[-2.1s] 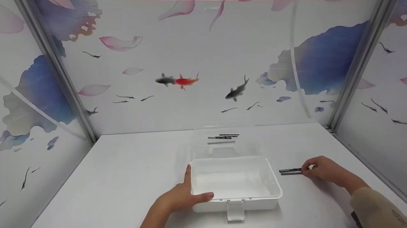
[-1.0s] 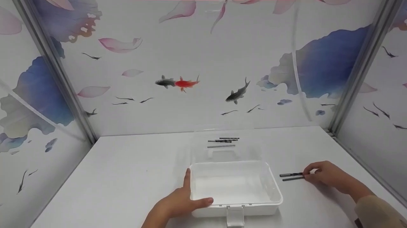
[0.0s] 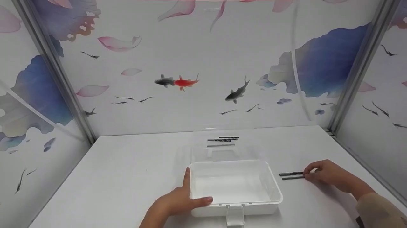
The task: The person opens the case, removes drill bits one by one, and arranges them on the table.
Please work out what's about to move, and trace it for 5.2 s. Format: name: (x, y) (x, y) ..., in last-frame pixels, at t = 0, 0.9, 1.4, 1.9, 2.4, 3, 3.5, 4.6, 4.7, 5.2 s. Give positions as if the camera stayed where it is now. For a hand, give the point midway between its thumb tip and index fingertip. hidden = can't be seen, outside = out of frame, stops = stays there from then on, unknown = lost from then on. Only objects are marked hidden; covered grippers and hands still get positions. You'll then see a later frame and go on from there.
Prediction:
plain grey drill bit: (221, 145) (221, 145) (221, 145) (221, 145) (221, 145) (223, 142) (222, 142) (233, 131) (235, 131) (244, 136)
right hand: (305, 175) (274, 123) (244, 128) (234, 137) (231, 143) (233, 142) (233, 142) (243, 129) (245, 129) (257, 132)

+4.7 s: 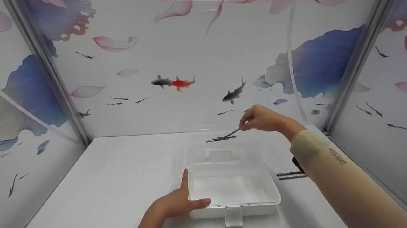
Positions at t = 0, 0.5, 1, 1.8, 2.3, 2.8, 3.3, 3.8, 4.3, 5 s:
plain grey drill bit: (233, 132) (242, 137) (253, 141) (275, 154) (287, 164) (292, 174) (294, 179) stops
right hand: (243, 130) (255, 133) (267, 137) (288, 151) (300, 162) (304, 170) (307, 176) (306, 177) (305, 179) (305, 181)

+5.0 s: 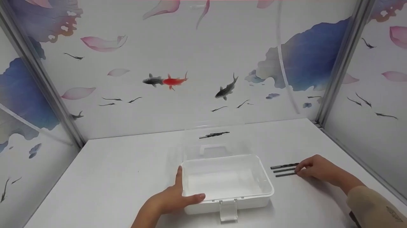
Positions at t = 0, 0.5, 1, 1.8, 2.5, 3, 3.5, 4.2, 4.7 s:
right hand: (298, 173) (298, 173) (298, 174) (298, 174) (298, 173) (297, 173) (298, 163) (276, 120) (249, 120)

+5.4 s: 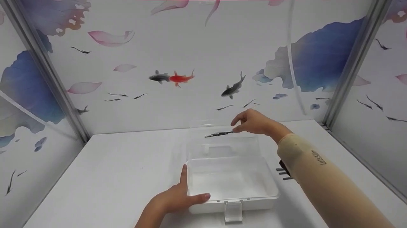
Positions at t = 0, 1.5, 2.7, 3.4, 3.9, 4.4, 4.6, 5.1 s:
thin dark twist drill bit: (221, 134) (225, 134) (227, 132) (234, 122) (254, 122) (271, 132) (274, 138) (283, 152)
right hand: (234, 130) (238, 136) (239, 135) (248, 123) (267, 124) (283, 134) (287, 139) (296, 154)

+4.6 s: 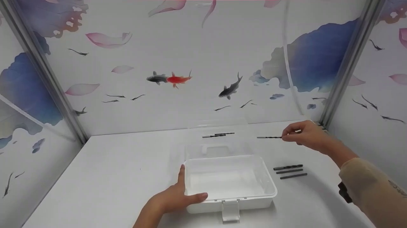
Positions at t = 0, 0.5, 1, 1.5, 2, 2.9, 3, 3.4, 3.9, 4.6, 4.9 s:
thin dark twist drill bit: (271, 137) (279, 152) (286, 165) (288, 178) (295, 180) (296, 183) stops
right hand: (284, 139) (292, 153) (300, 165) (302, 177) (309, 178) (308, 180) (308, 181) (307, 181) (307, 181) (306, 179) (305, 165)

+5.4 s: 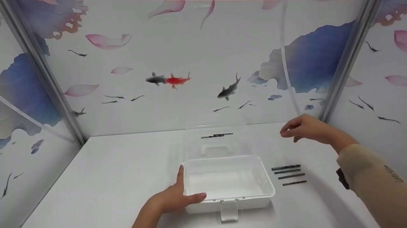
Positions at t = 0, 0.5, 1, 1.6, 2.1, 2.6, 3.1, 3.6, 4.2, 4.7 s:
dark twist drill bit with silver shank: (212, 137) (212, 137) (212, 137) (212, 136) (213, 137) (213, 138) (212, 138) (213, 138) (211, 133) (217, 126)
right hand: (283, 136) (252, 126) (227, 128) (224, 138) (225, 139) (225, 138) (224, 138) (224, 136) (223, 131) (230, 125)

